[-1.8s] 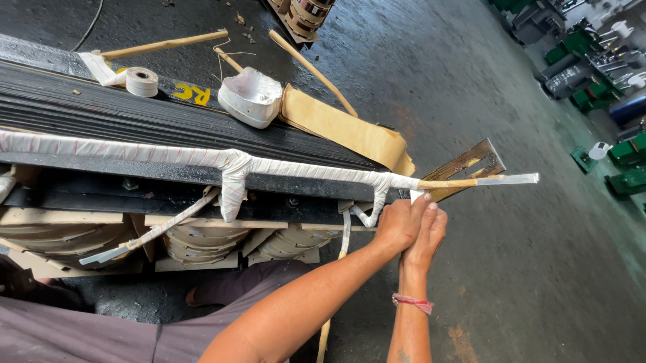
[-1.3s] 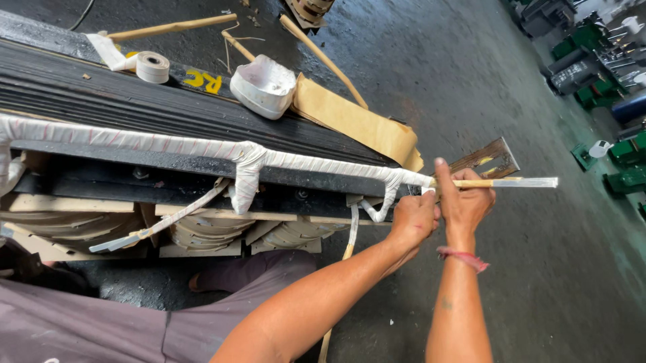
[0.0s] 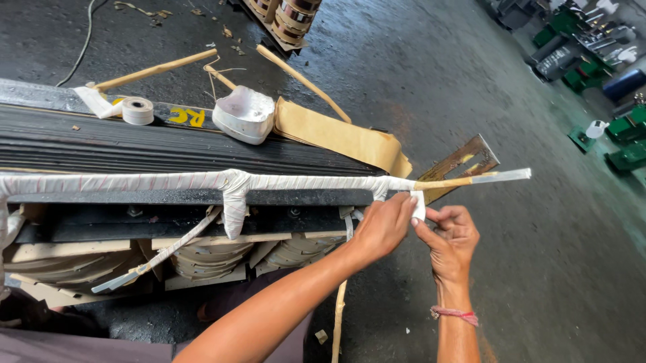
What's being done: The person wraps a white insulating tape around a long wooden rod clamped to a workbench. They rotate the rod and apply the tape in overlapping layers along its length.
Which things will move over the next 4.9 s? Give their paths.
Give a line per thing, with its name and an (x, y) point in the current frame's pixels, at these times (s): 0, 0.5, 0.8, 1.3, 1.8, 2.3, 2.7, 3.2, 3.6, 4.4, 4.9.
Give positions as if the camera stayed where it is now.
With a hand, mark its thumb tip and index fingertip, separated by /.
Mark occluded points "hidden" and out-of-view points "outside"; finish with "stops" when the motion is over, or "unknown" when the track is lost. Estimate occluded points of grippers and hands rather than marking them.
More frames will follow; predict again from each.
small roll of white tape: (418, 211) (416, 175) (418, 176) (431, 175) (426, 198) (424, 179) (423, 175) (432, 194) (435, 207) (443, 211) (433, 207)
left hand: (415, 196)/(414, 202) (409, 172)/(413, 162) (422, 171)/(428, 158) (423, 183)/(431, 177) (424, 177)/(422, 172) (422, 190)/(428, 172) (421, 183)/(432, 172) (420, 179)/(425, 170) (436, 192)/(448, 209) (436, 193)/(444, 209) (434, 185)/(440, 209)
right hand: (418, 221)/(439, 211) (425, 193)/(447, 183) (426, 193)/(439, 177) (419, 180)/(433, 172) (420, 200)/(437, 199) (424, 185)/(426, 188) (411, 185)/(435, 173) (426, 195)/(443, 188) (431, 221)/(443, 208) (447, 182)/(457, 191) (433, 212)/(444, 207)

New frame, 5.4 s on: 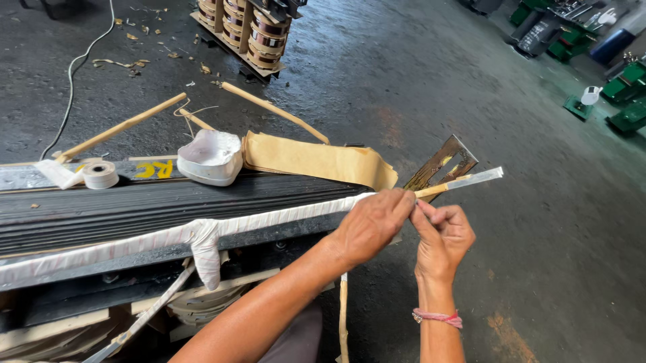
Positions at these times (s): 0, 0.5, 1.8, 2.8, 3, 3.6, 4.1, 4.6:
small roll of white tape: (414, 200) (412, 180) (421, 188) (438, 212) (446, 203) (431, 214) (438, 210) (430, 186)
left hand: (403, 213)/(411, 196) (410, 186)/(415, 177) (420, 194)/(429, 179) (441, 210)/(452, 222) (441, 202)/(455, 211) (430, 206)/(438, 218) (417, 227)/(426, 199) (429, 192)/(436, 179)
right hand: (418, 209)/(436, 217) (404, 189)/(421, 180) (411, 197)/(433, 180) (462, 228)/(497, 204) (437, 162)/(451, 176) (435, 228)/(450, 216) (427, 214)/(448, 207) (422, 203)/(445, 186)

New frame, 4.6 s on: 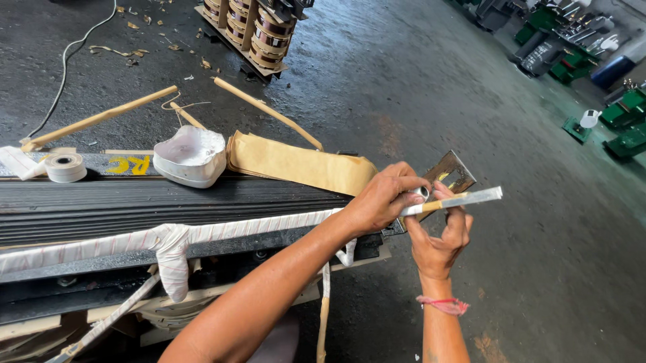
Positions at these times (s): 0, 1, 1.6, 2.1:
small roll of white tape: (420, 193) (423, 198) (436, 195) (438, 214)
left hand: (419, 199)/(426, 186) (425, 205)/(426, 187) (435, 197)/(443, 187) (434, 230)/(435, 204)
right hand: (411, 209)/(435, 193) (417, 213)/(429, 200) (423, 202)/(444, 188) (430, 229)/(449, 215)

